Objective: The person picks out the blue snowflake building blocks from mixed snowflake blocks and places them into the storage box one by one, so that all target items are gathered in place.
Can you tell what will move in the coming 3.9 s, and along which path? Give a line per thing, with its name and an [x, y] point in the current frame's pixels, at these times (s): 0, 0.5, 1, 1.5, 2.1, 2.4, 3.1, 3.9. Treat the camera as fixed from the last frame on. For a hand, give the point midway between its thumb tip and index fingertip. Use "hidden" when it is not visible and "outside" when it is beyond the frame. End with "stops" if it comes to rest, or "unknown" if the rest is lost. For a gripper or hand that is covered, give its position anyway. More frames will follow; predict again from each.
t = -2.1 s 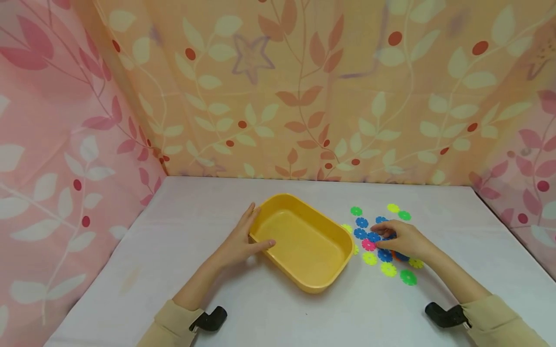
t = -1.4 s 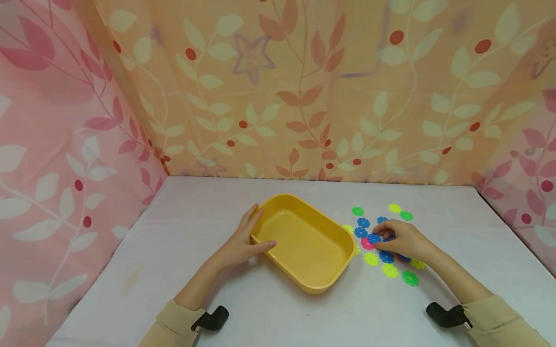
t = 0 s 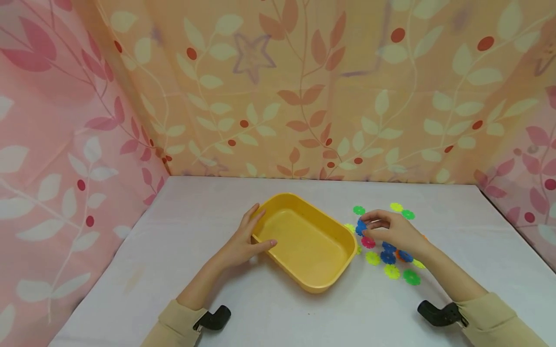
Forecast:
blue snowflake block: [362, 226] [319, 211] [277, 205] [268, 229] [265, 233] stops
right hand: [362, 227] [318, 214] [276, 207] [270, 231] [265, 235] [262, 235] [271, 216] [342, 205]

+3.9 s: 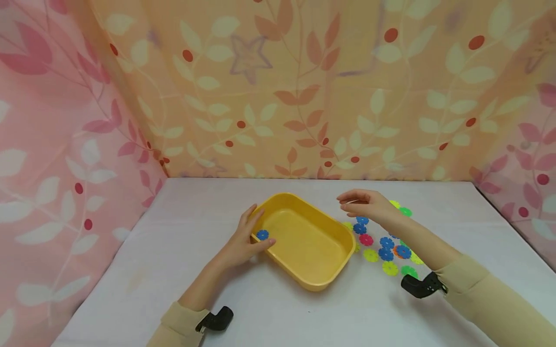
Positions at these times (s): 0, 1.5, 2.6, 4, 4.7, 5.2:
blue snowflake block: [403, 252] [405, 251] [399, 251] [373, 235] [314, 211] [279, 204]
right hand: [340, 204] [401, 253] [397, 253] [375, 237] [316, 215] [280, 206]

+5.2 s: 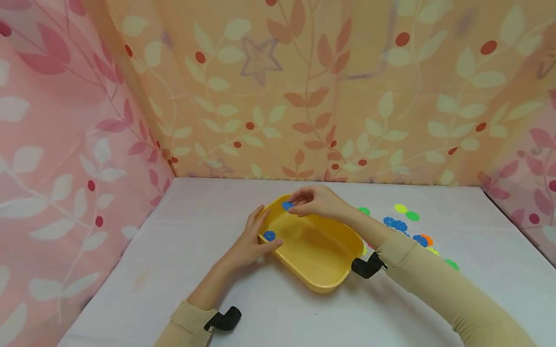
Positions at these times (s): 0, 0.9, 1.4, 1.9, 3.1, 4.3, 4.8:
blue snowflake block: [288, 205] [279, 228] stops
right hand: [288, 207] [280, 230] [280, 229] [280, 229] [367, 221] [393, 247] [392, 248]

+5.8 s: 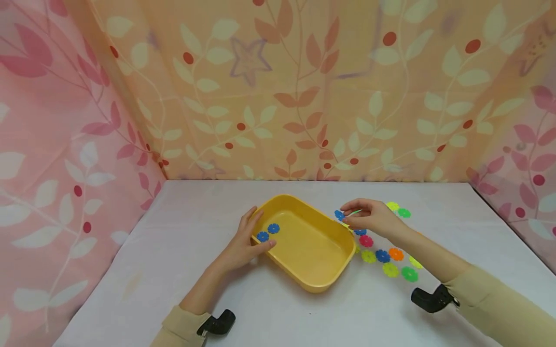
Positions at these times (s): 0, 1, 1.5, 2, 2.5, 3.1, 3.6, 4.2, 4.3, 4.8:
blue snowflake block: [340, 215] [285, 210] [278, 208] [277, 215] [283, 224] stops
right hand: [342, 217] [286, 209] [280, 208] [279, 216] [284, 225] [283, 222] [284, 222] [283, 221] [283, 220] [289, 199]

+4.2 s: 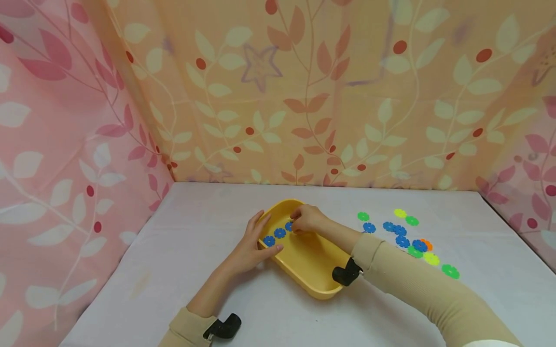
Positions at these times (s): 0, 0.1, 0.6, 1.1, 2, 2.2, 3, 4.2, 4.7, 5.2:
blue snowflake block: [400, 230] [400, 230] [400, 230] [400, 230] [400, 230] [400, 230] [400, 230] [398, 228] [375, 220] [333, 216]
right hand: [290, 225] [290, 224] [297, 203] [348, 212] [390, 259] [387, 263] [394, 242] [396, 230] [373, 221] [331, 218]

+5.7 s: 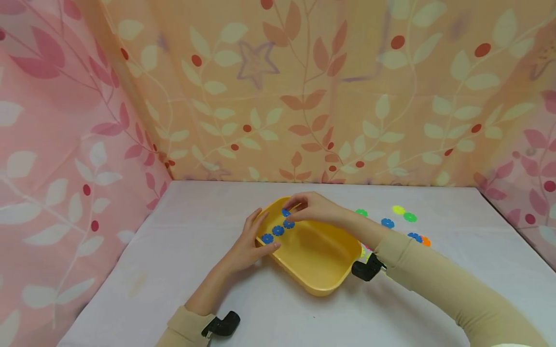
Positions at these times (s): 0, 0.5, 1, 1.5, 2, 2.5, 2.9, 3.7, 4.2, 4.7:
blue snowflake block: [286, 212] [275, 231] [279, 249] stops
right hand: [285, 216] [275, 233] [279, 252] [281, 252] [281, 251] [288, 230] [313, 210] [372, 226] stops

